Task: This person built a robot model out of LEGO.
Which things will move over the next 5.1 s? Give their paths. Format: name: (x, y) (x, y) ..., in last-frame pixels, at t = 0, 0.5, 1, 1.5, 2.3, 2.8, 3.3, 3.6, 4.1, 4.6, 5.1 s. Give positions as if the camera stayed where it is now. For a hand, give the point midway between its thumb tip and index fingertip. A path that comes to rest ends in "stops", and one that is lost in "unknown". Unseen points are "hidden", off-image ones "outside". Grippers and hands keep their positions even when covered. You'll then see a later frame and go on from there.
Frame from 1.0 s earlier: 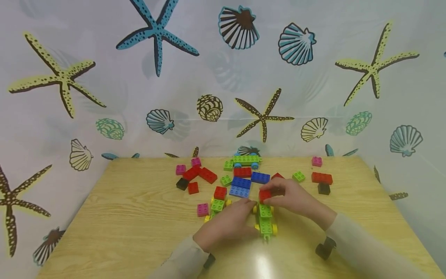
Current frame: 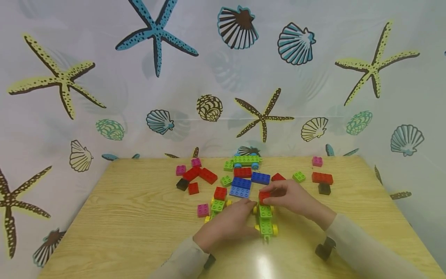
small red square brick: (265, 197) (265, 197) (265, 198) (265, 198) (264, 199) (268, 187) (271, 177) stops
green car base with yellow wheels: (266, 219) (266, 220) (266, 220) (265, 220) (265, 219) (269, 207) (271, 196) (273, 195) stops
left hand: (245, 210) (245, 210) (245, 210) (244, 210) (245, 210) (239, 207) (235, 205) (233, 205) (234, 204) (227, 205) (226, 206)
right hand: (247, 190) (246, 191) (246, 190) (246, 190) (248, 208) (254, 196) (257, 188) (258, 186) (245, 177) (225, 186) (225, 191)

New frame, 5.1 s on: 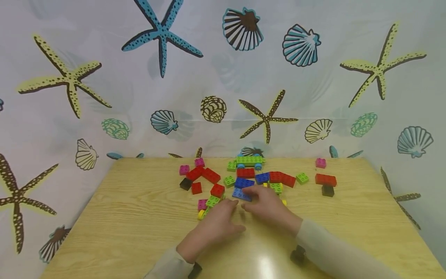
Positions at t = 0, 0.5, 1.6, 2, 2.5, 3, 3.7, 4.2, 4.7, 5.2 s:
light blue flat plate: (242, 195) (244, 206) (252, 222) (254, 226) (254, 227) (254, 227) (255, 227) (256, 229) stops
left hand: (229, 207) (227, 206) (231, 214) (233, 216) (233, 217) (233, 217) stops
right hand: (228, 191) (231, 201) (244, 212) (244, 217) (244, 218) (243, 219) (271, 193) (298, 172) stops

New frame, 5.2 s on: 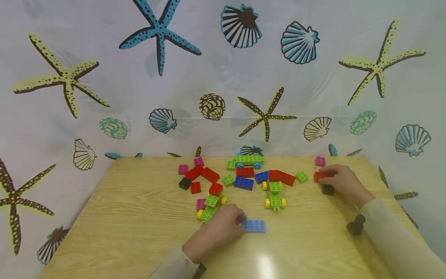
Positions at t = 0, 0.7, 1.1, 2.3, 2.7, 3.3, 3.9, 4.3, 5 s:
light blue flat plate: (254, 226) (252, 223) (251, 222) (248, 223) stops
long red brick: (323, 177) (320, 171) (307, 177) (262, 218) stops
left hand: (233, 217) (231, 213) (231, 214) (230, 213) (230, 213) (230, 214) (230, 214) (211, 196) (184, 162)
right hand: (298, 172) (296, 166) (284, 172) (241, 209) (240, 211) (240, 212) (236, 214) stops

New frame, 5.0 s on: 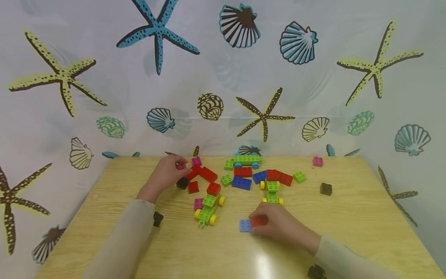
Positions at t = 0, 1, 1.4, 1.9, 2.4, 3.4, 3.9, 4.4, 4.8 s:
long red brick: (193, 172) (191, 171) (190, 169) (187, 165) (201, 178) (239, 220) (242, 220) stops
left hand: (182, 164) (183, 169) (181, 165) (177, 162) (192, 175) (226, 213) stops

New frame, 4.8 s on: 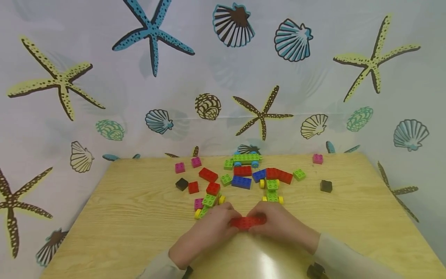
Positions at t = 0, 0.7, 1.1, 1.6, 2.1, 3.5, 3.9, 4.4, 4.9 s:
green car with yellow wheels and red top: (208, 202) (208, 202) (208, 202) (208, 202) (208, 202) (216, 208) (216, 208) (215, 208) (217, 212)
long red brick: (259, 221) (260, 221) (261, 221) (261, 222) (261, 222) (262, 222) (262, 221) (262, 216) (255, 196)
long red brick: (240, 223) (241, 223) (241, 224) (241, 224) (241, 225) (243, 225) (244, 225) (244, 219) (237, 199)
left hand: (227, 216) (227, 217) (228, 217) (216, 193) (200, 180) (206, 182) stops
right hand: (233, 216) (236, 215) (238, 217) (238, 217) (238, 216) (238, 213) (238, 215) (238, 209) (233, 192)

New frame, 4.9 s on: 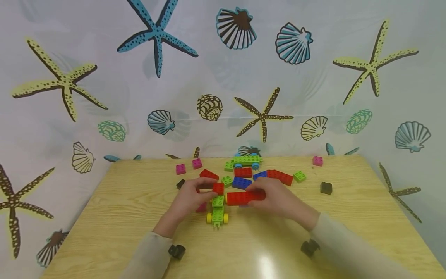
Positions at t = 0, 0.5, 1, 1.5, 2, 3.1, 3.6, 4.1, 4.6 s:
long red brick: (256, 196) (252, 184) (248, 180) (243, 182) (242, 182) (242, 182) (242, 183) (243, 185) (248, 183)
long red brick: (238, 198) (234, 186) (229, 182) (225, 184) stops
right hand: (234, 192) (230, 181) (225, 177) (222, 179) (221, 179) (221, 180) (222, 180) (222, 182) (244, 165)

